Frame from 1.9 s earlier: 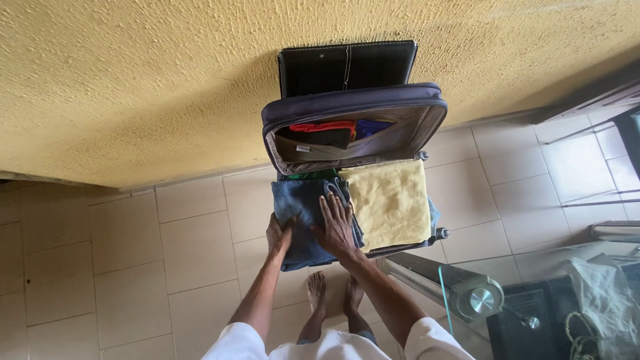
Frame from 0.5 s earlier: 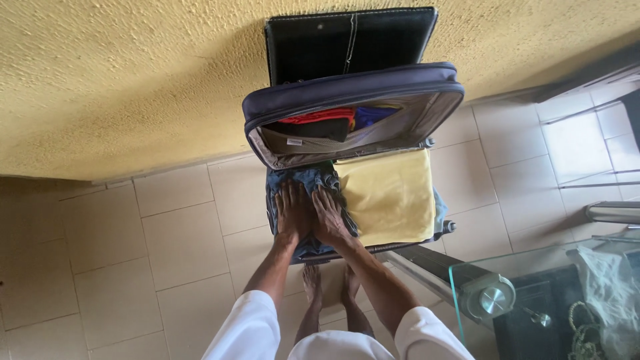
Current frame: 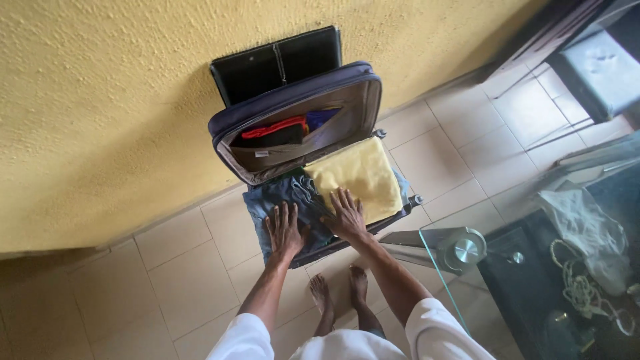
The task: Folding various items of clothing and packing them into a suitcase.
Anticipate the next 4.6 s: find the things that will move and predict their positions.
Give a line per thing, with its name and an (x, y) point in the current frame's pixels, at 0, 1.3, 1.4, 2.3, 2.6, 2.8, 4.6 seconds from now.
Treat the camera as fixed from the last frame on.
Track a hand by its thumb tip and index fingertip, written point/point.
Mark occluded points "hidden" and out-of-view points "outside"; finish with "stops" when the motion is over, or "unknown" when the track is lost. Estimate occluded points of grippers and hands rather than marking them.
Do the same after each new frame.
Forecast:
left hand: (310, 227)/(295, 203) outside outside outside outside outside outside
right hand: (322, 222)/(333, 192) outside outside outside outside outside unknown

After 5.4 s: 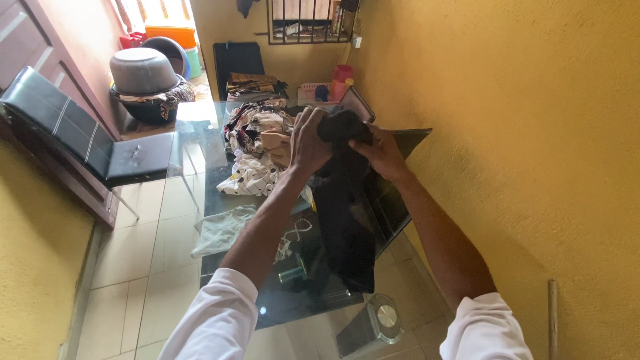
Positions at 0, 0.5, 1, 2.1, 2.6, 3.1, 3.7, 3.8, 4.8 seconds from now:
black drawstring trousers: (343, 190) (373, 196) (359, 275) outside outside outside outside outside outside
left hand: (337, 134)/(328, 119) (340, 217)/(339, 201) (344, 290)/(331, 239) outside outside outside outside outside outside
right hand: (348, 145)/(346, 133) (464, 152)/(441, 142) (467, 269)/(459, 229) outside outside outside outside outside outside

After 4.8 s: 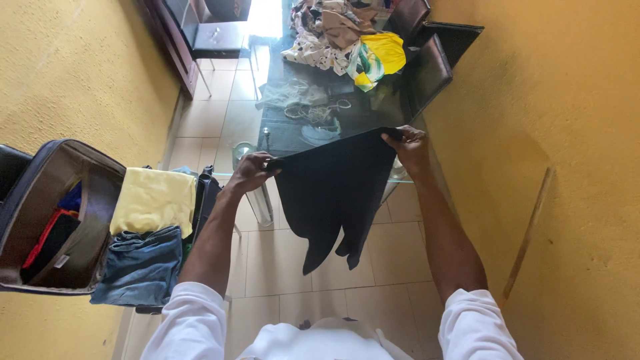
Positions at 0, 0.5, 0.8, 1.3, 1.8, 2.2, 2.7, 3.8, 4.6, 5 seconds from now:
black drawstring trousers: (332, 190) (329, 171) (325, 160) (322, 129) (314, 120) (311, 125) (308, 121) (308, 137) stops
left hand: (279, 172)/(279, 165) (275, 162)/(286, 143) (275, 136)/(277, 127) (267, 75)/(268, 74) (266, 58)/(264, 60) (269, 57)/(269, 58) (284, 53)/(274, 42) (306, 171)/(298, 157) (335, 151)/(328, 135) (355, 139)/(346, 128)
right hand: (382, 136)/(388, 135) (389, 132)/(391, 131) (385, 121)/(387, 119) (370, 63)/(372, 68) (351, 51)/(352, 55) (343, 52)/(345, 59) (333, 56)/(340, 51) (346, 161)/(348, 148) (353, 136)/(354, 128) (348, 116)/(348, 109)

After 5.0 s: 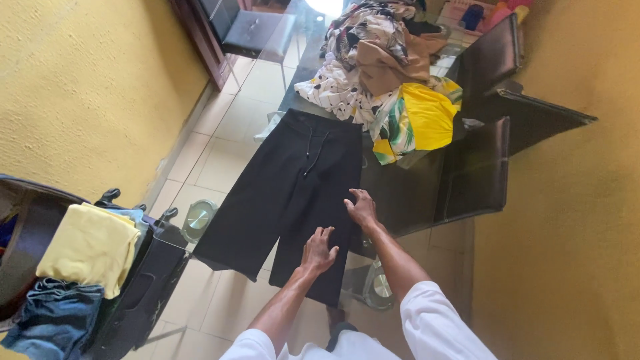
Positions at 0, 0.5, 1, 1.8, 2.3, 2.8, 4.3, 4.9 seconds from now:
black drawstring trousers: (295, 200) (298, 198) (299, 198) (264, 206) (261, 199) (265, 204) (287, 198) (287, 198)
left hand: (336, 248)/(331, 227) (344, 247)/(340, 239) (332, 232)/(324, 230) (212, 264)/(213, 254) (189, 259)/(190, 250) (202, 243)/(202, 246) (275, 203)/(272, 179) (237, 242)/(230, 223)
right hand: (346, 200)/(351, 189) (350, 175)/(364, 168) (352, 148)/(360, 140) (288, 117)/(293, 109) (272, 169)/(268, 161) (299, 189)/(294, 182) (285, 162)/(290, 145) (282, 228)/(291, 213)

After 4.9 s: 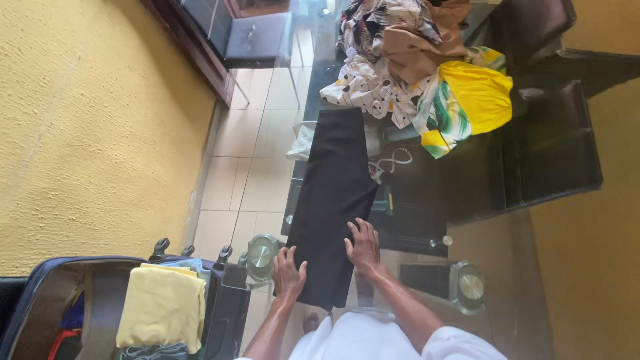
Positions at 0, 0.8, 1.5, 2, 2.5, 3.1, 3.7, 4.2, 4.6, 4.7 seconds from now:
black drawstring trousers: (332, 205) (333, 204) (332, 204) (338, 200) (330, 211) (325, 237) (326, 244) (328, 244) (318, 251) (319, 249)
left hand: (305, 263)/(293, 246) (300, 279)/(291, 268) (289, 274)/(284, 265) (288, 300)/(271, 286) (278, 320)/(273, 306) outside/(270, 352) outside outside/(273, 346) outside outside/(267, 359)
right hand: (346, 240)/(350, 223) (334, 274)/(332, 268) (349, 287)/(356, 280) (341, 307)/(356, 300) (315, 324)/(321, 314) outside/(315, 355) outside outside outside outside

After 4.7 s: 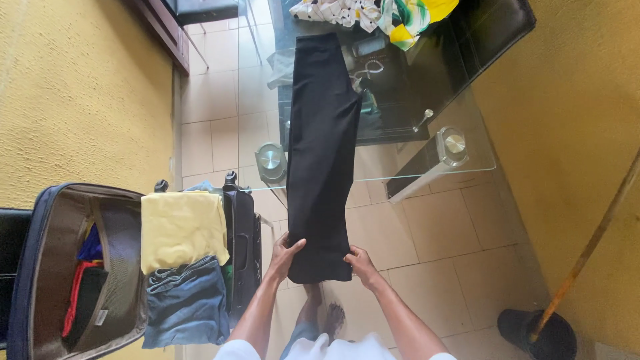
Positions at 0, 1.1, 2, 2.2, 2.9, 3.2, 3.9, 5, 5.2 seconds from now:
black drawstring trousers: (322, 162) (314, 141) (345, 186) (350, 182) (347, 130) (336, 119) (335, 100) (336, 91) (336, 91)
left hand: (305, 240)/(302, 230) (292, 234)/(287, 222) (317, 288)/(312, 259) (320, 270)/(329, 258) (313, 158)/(312, 133) (305, 114)/(306, 111) (307, 58)/(303, 64) (326, 80)/(318, 56) (322, 93)/(310, 71)
right hand: (345, 257)/(338, 250) (316, 220)/(321, 214) (368, 274)/(364, 265) (384, 262)/(393, 242) (380, 157)/(379, 127) (367, 114)/(365, 97) (353, 47)/(359, 47) (335, 66)/(339, 47) (346, 76)/(355, 57)

